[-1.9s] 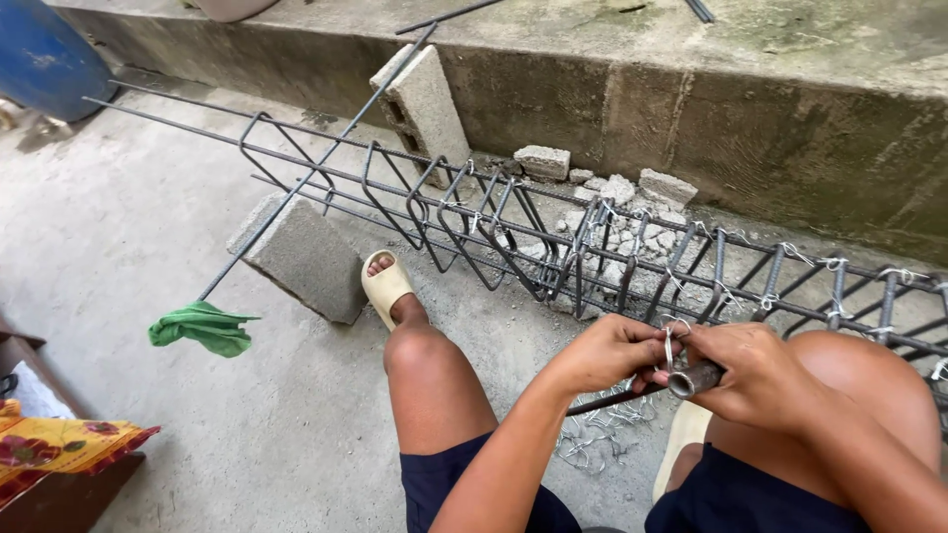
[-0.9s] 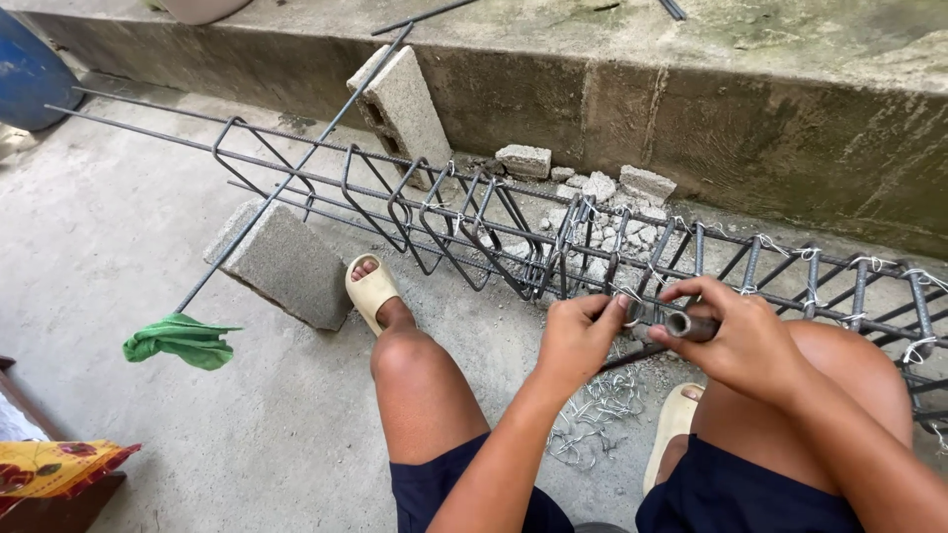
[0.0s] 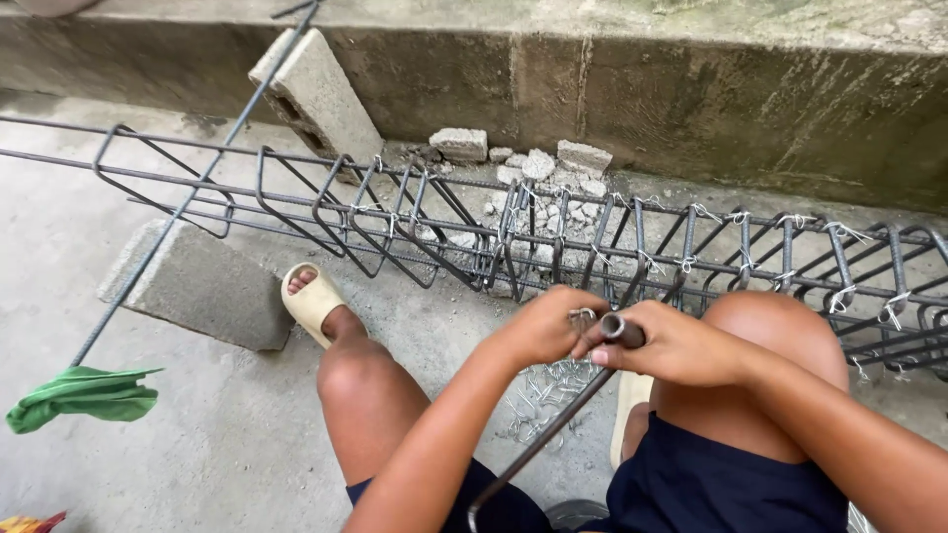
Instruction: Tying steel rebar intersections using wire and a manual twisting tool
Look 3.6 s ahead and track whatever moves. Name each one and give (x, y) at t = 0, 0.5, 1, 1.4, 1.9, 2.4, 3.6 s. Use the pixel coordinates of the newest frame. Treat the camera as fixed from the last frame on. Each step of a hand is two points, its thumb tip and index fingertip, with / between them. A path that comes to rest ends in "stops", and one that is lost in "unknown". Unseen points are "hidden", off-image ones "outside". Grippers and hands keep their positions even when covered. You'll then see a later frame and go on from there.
T-handled metal wire twisting hook: (575, 404) (568, 395) (590, 371) (576, 384) (590, 372) (602, 367) (630, 361)
short silver tie wire: (582, 315) (605, 317) (615, 326) (607, 335) (627, 301) (612, 295) (447, 279)
left hand: (588, 327)/(607, 336) (601, 319)/(604, 321) (609, 336)/(599, 338) (606, 357)/(595, 354) (577, 336)/(605, 330) (605, 344)/(586, 336) (438, 279)/(444, 257)
right hand: (589, 355)/(590, 365) (599, 352)/(617, 367) (606, 357)/(610, 357) (599, 366)/(615, 369) (635, 341)/(639, 354) (627, 349)/(616, 329) (677, 362)/(649, 323)

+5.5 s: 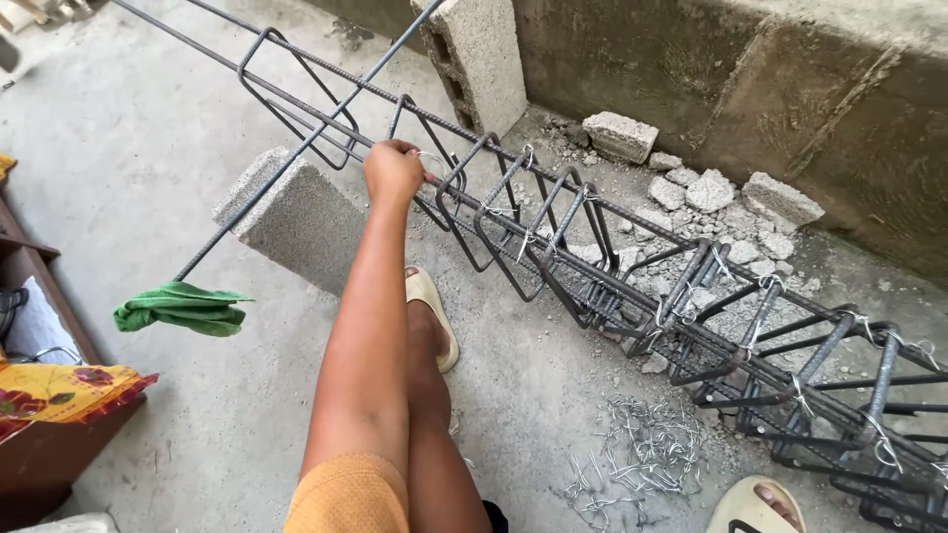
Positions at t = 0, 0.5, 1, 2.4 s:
T-handled metal wire twisting hook: hidden hidden (811, 530) (833, 524)
short silver tie wire: (416, 154) (432, 167) (446, 183) (434, 174)
left hand: (415, 155)/(422, 156) (426, 162)/(426, 165) (439, 183)/(443, 187) (443, 187)/(419, 175)

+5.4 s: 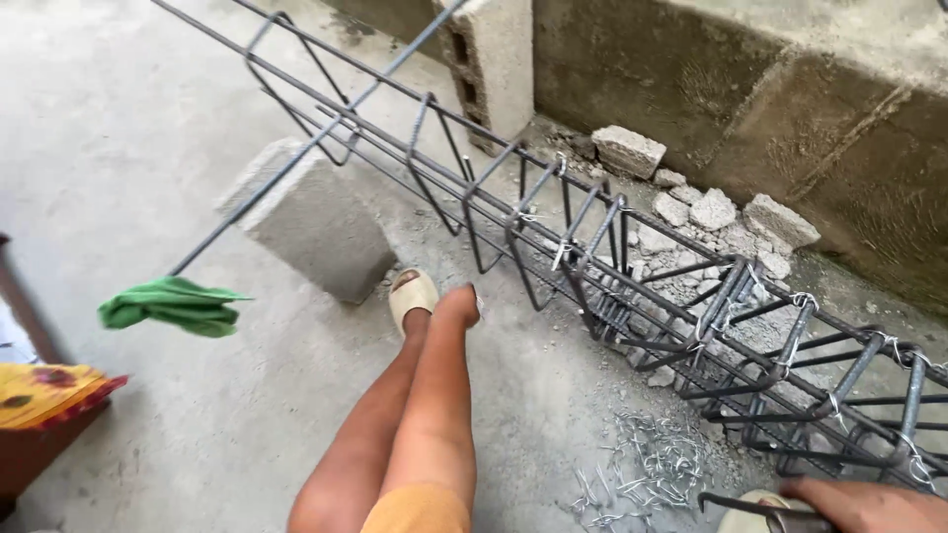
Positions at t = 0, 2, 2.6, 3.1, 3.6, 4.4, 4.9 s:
T-handled metal wire twisting hook: hidden outside (794, 526) (798, 490) (759, 389) (536, 178) (532, 169)
short silver tie wire: (478, 303) (467, 181) (462, 184) (461, 189) (457, 185) (466, 184) (471, 188)
left hand: (432, 286)/(430, 289) (467, 193)/(463, 192) (451, 205)/(464, 177) (455, 210)/(455, 185) (462, 211)/(457, 177) (465, 205)/(466, 175) (464, 199)/(459, 177)

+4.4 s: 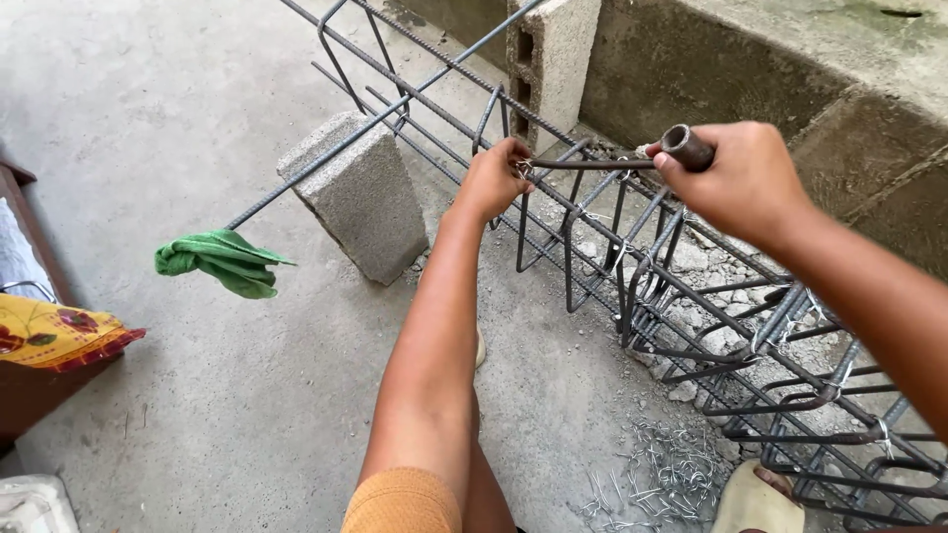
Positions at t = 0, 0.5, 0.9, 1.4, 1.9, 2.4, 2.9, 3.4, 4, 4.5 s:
T-handled metal wire twisting hook: (615, 164) (612, 155) (616, 166) (607, 196) (600, 263) (601, 181) (584, 192) (564, 272) (529, 270) (534, 268)
short silver tie wire: (523, 169) (524, 174) (526, 179) (520, 179) (520, 185) (523, 184) (527, 190) (526, 187) (536, 179) (536, 179)
left hand: (523, 188)/(527, 159) (521, 183)/(517, 161) (519, 179)/(521, 178) (511, 173)/(514, 177) (510, 176)/(511, 176) (515, 180)/(516, 179) (520, 177)/(517, 179) (520, 176)/(517, 178) (533, 239)/(524, 243) (535, 247)/(528, 253)
right hand: (664, 158)/(664, 168) (662, 148)/(658, 156) (668, 162)/(660, 172) (671, 224)/(642, 213) (617, 290)/(609, 259) (673, 96)/(606, 142) (688, 150)/(652, 156) (602, 318)/(590, 321) (530, 322)/(521, 330) (539, 362)/(547, 313)

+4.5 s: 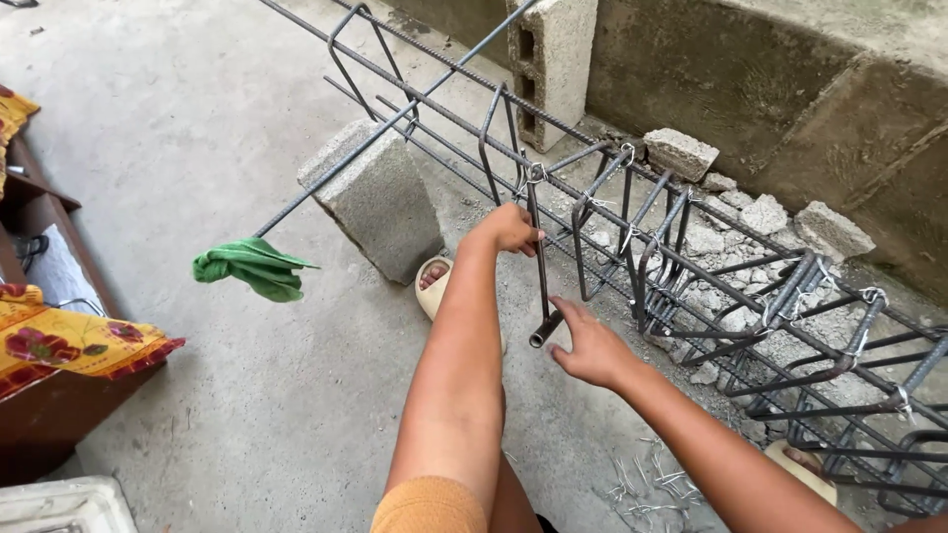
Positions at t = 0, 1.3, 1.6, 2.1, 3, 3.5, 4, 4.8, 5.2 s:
T-handled metal wire twisting hook: (539, 259) (506, 250) (508, 247) (506, 237) (478, 234) (454, 200) (459, 163) (588, 210) (584, 231)
left hand: (540, 238)/(533, 244) (439, 284)/(467, 335) (468, 284)/(489, 312) (480, 288)/(485, 298) (447, 242)/(459, 263) (401, 207)/(400, 221) (418, 148)/(402, 145) (615, 252)/(619, 240) (622, 280)/(616, 276)
right hand: (548, 351)/(554, 302) (458, 303)/(476, 328) (469, 312)/(499, 338) (478, 330)/(496, 306) (825, 376)/(804, 334) (856, 374)/(843, 335) (898, 371)/(897, 338) (931, 389)/(935, 348) (930, 395)/(937, 351)

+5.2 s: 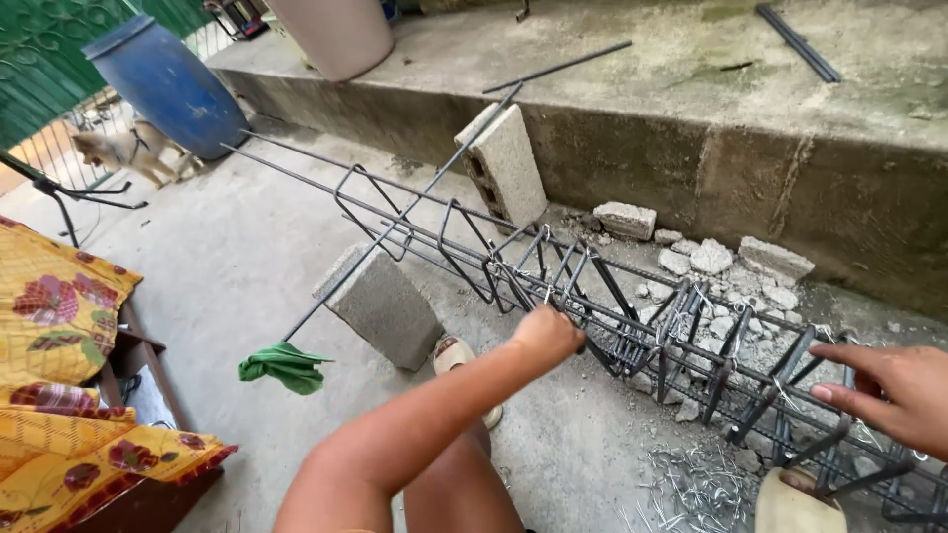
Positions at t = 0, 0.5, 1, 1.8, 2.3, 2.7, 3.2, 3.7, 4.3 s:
T-handled metal wire twisting hook: (526, 299) (524, 283) (455, 258) (569, 329) (560, 270) (551, 247) (520, 235) (543, 244) (550, 214)
left hand: (563, 334)/(560, 332) (546, 321)/(547, 305) (435, 249)/(429, 255) (497, 322)/(506, 337) (527, 249)/(531, 266) (496, 290)/(485, 281) (507, 292)/(509, 295) stops
right hand: (817, 389)/(821, 352) (814, 380)/(812, 342) (817, 371)/(822, 338) (693, 373)/(680, 312) (613, 287)/(635, 280) (586, 247)/(616, 251) (559, 237)/(589, 247) (576, 246)/(614, 257) (578, 240)/(585, 231)

